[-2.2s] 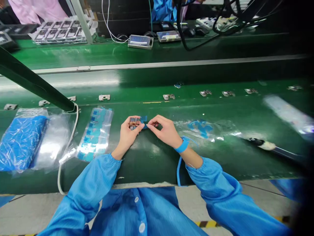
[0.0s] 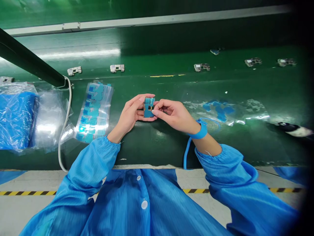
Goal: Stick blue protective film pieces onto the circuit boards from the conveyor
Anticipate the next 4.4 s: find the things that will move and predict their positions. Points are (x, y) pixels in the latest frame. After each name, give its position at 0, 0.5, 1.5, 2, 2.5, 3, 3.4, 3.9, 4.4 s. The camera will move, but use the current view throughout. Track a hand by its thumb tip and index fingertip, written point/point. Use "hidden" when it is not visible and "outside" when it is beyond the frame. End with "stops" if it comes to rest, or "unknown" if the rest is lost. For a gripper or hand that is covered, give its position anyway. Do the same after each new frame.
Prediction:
small circuit board: (149, 108) (149, 108) (149, 108) (150, 108) (151, 109) (153, 105) (155, 103) (154, 105) (204, 52)
left hand: (146, 95)/(153, 97) (146, 95)/(154, 97) (144, 92)/(155, 97) (144, 94)/(155, 97) (154, 106)/(155, 97) (154, 104)/(152, 94) (152, 103)/(150, 91) (153, 100)/(149, 98) (141, 95)/(142, 93)
right hand: (151, 112)/(155, 115) (151, 113)/(156, 115) (150, 113)/(157, 115) (150, 114)/(157, 114) (152, 113)/(157, 115) (155, 107)/(159, 110) (151, 110)/(155, 112) (149, 111)/(151, 114) (171, 87)/(172, 85)

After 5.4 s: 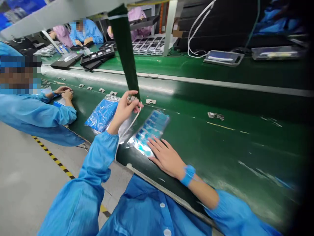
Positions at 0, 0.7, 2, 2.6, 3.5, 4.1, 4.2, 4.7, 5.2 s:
small circuit board: (132, 100) (188, 137) (189, 135) (185, 132) (186, 134) (193, 139) (192, 140) (196, 143) (197, 143)
clear sheet of blue film pieces: (150, 134) (182, 161) (206, 157) (197, 162) stops
left hand: (140, 100)/(138, 94) (192, 141)/(198, 143) (206, 143)/(202, 130) (197, 140)/(197, 131) (200, 138)/(198, 130) (201, 139)/(199, 132) (201, 139)/(199, 132) (199, 138)/(202, 135) (199, 135)/(203, 135)
right hand: (149, 158)/(144, 144) (183, 176)/(182, 158) (206, 144)/(205, 145) (207, 149)/(207, 148) (206, 146)/(207, 150) (208, 146)/(207, 151) (207, 147)/(206, 151) (205, 148)/(204, 152) (204, 148)/(203, 151)

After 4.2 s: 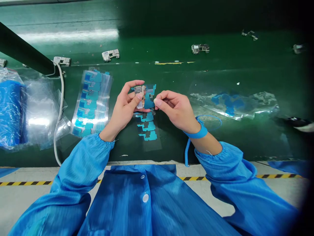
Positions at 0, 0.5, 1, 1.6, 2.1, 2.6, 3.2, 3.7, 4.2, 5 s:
small circuit board: (140, 97) (145, 100) stops
blue protective film piece: (150, 97) (147, 100) stops
left hand: (146, 93)/(144, 83) (145, 92)/(149, 86) (142, 88)/(150, 85) (144, 87)/(152, 88) stops

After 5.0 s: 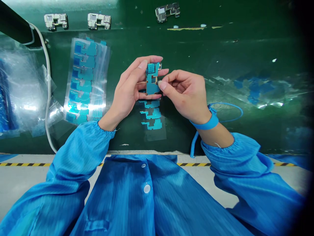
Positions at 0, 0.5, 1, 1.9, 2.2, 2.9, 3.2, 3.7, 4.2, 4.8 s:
small circuit board: (154, 79) (154, 78) (156, 77) (180, 56) (175, 66) outside hidden hidden hidden hidden
clear sheet of blue film pieces: (152, 115) (152, 115) (152, 115) (152, 115) (152, 115) (152, 115) (152, 115) (152, 115) (152, 115) (144, 112)
blue protective film piece: (153, 79) (154, 78) (156, 78) (180, 56) (175, 68) outside hidden hidden hidden hidden
small circuit board: (99, 21) (99, 21) (99, 21) (99, 21) (99, 21) (99, 21) outside hidden hidden (118, 59)
left hand: (151, 60)/(161, 61) (152, 78)/(160, 60) (157, 84)/(159, 62) (172, 85)/(159, 49) (165, 71)/(162, 61) (132, 49)/(129, 43) (132, 57)/(135, 53) (120, 36)/(121, 13) (140, 57)/(145, 61) (155, 74)/(157, 58)

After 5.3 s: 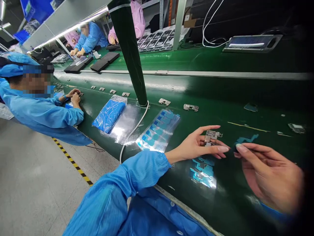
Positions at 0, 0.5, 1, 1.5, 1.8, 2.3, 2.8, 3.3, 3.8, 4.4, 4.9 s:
small circuit board: (212, 138) (220, 138) (232, 141) (239, 148) (239, 152) (238, 156) (237, 158) (238, 158) (241, 159) (245, 161) (247, 161)
blue protective film piece: hidden (231, 144) (232, 145) (224, 149) (220, 151) stops
left hand: (231, 154)/(222, 127) (233, 151)/(218, 130) (231, 149)/(220, 130) (219, 137)/(227, 140) (220, 137)/(231, 144) (220, 136)/(232, 142) (226, 141)/(235, 144) stops

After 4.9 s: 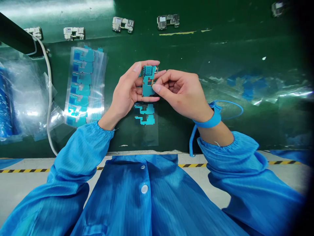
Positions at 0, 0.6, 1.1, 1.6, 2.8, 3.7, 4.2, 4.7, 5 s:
small circuit board: (149, 81) (150, 81) (150, 81) (150, 81) (147, 75) (145, 82) outside outside outside
blue protective film piece: (149, 81) (149, 81) (149, 82) (149, 81) (146, 76) (143, 83) (139, 59) (135, 26) outside
small circuit board: (74, 33) (74, 33) (74, 33) (74, 33) (74, 33) (74, 33) (74, 33) outside (95, 61)
left hand: (146, 64)/(160, 64) (145, 63)/(160, 61) (151, 76)/(155, 65) (153, 77)/(156, 65) (158, 74)/(152, 58) (140, 60)/(150, 67) (113, 52)/(116, 51) (120, 49)/(115, 33) (126, 56)/(136, 46)
right hand: (149, 87)/(157, 91) (149, 88)/(158, 92) (149, 89)/(158, 92) (149, 89)/(157, 91) (151, 87)/(154, 93) (146, 94)/(152, 97) (125, 20)/(127, 14) (108, 1)/(116, 7) (145, 106)/(145, 96)

